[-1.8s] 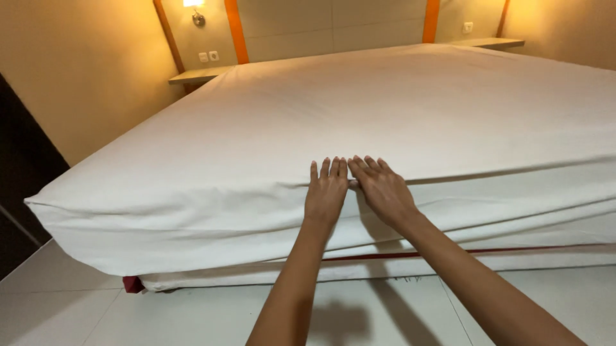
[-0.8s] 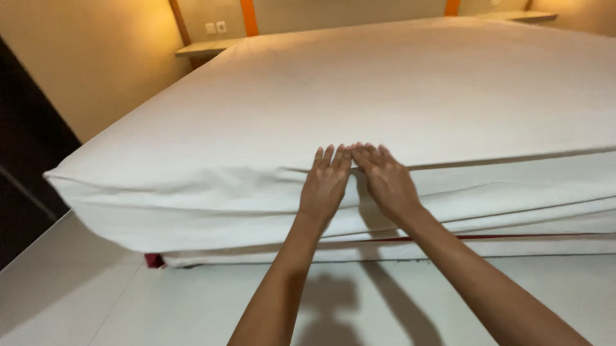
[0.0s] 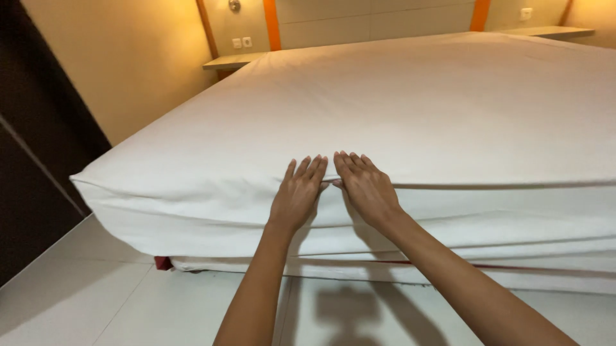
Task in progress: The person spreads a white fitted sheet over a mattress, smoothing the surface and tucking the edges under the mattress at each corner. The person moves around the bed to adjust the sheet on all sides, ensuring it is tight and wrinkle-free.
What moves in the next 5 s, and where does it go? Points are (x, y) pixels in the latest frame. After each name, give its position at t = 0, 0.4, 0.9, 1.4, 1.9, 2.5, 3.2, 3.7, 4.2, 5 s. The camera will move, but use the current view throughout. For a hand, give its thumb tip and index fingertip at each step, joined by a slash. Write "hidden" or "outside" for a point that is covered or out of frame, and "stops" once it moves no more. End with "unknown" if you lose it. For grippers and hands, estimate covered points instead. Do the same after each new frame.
white fitted sheet: (383, 113) (389, 114) (335, 113) (304, 112) (314, 112) (312, 118) (301, 117) (298, 119) (299, 118) (288, 114)
left hand: (325, 185)/(326, 160) (320, 182)/(320, 159) (306, 177)/(303, 153) (295, 177)/(304, 152) (293, 177)/(301, 155) (280, 180)/(288, 156) (257, 178)/(270, 162) (266, 171)/(272, 154) (262, 180)/(267, 168) (227, 178)/(229, 155)
right hand: (335, 182)/(339, 155) (328, 176)/(334, 152) (312, 176)/(312, 152) (305, 170)/(302, 149) (314, 173)/(304, 153) (297, 179)/(297, 155) (285, 172)/(276, 160) (281, 172)/(275, 161) (273, 178)/(265, 163) (233, 177)/(229, 153)

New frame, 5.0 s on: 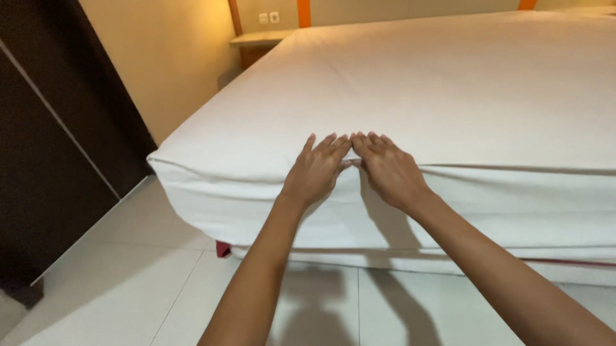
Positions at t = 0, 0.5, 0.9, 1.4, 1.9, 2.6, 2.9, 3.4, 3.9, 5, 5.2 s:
white fitted sheet: (433, 96) (401, 99) (378, 94) (399, 98) (403, 104) (386, 97) (387, 97) (382, 98) (375, 96) (374, 94) (368, 96)
left hand: (348, 164)/(348, 139) (341, 163)/(341, 143) (349, 158)/(350, 136) (345, 161)/(345, 147) (325, 163)/(332, 141) (301, 156)/(308, 142) (302, 160)/(309, 144) (282, 159)/(289, 142) (274, 166)/(287, 149) (269, 158)/(282, 146) (268, 156)/(276, 141)
right hand: (357, 163)/(353, 137) (348, 159)/(346, 138) (368, 162)/(346, 137) (375, 165)/(355, 146) (334, 163)/(338, 139) (312, 156)/(312, 140) (322, 160)/(312, 139) (290, 164)/(291, 140) (301, 160)/(291, 142) (296, 154)/(285, 141) (284, 155)/(279, 142)

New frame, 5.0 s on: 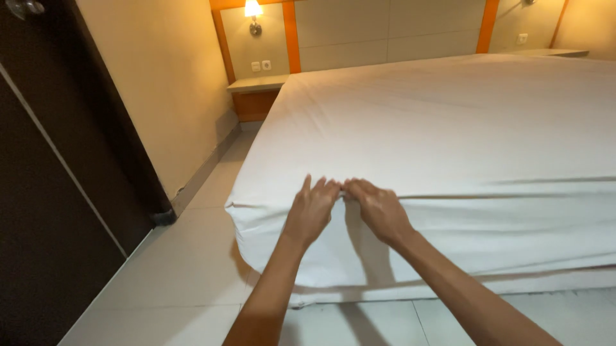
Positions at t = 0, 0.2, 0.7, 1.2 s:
white fitted sheet: (438, 131) (434, 133) (426, 139) (410, 145)
left hand: (324, 202)/(335, 188) (323, 200)/(329, 184) (297, 207)/(302, 203) (307, 220)/(306, 202)
right hand: (359, 196)/(344, 183) (348, 198)/(340, 185) (328, 201)/(322, 190) (333, 209)/(323, 200)

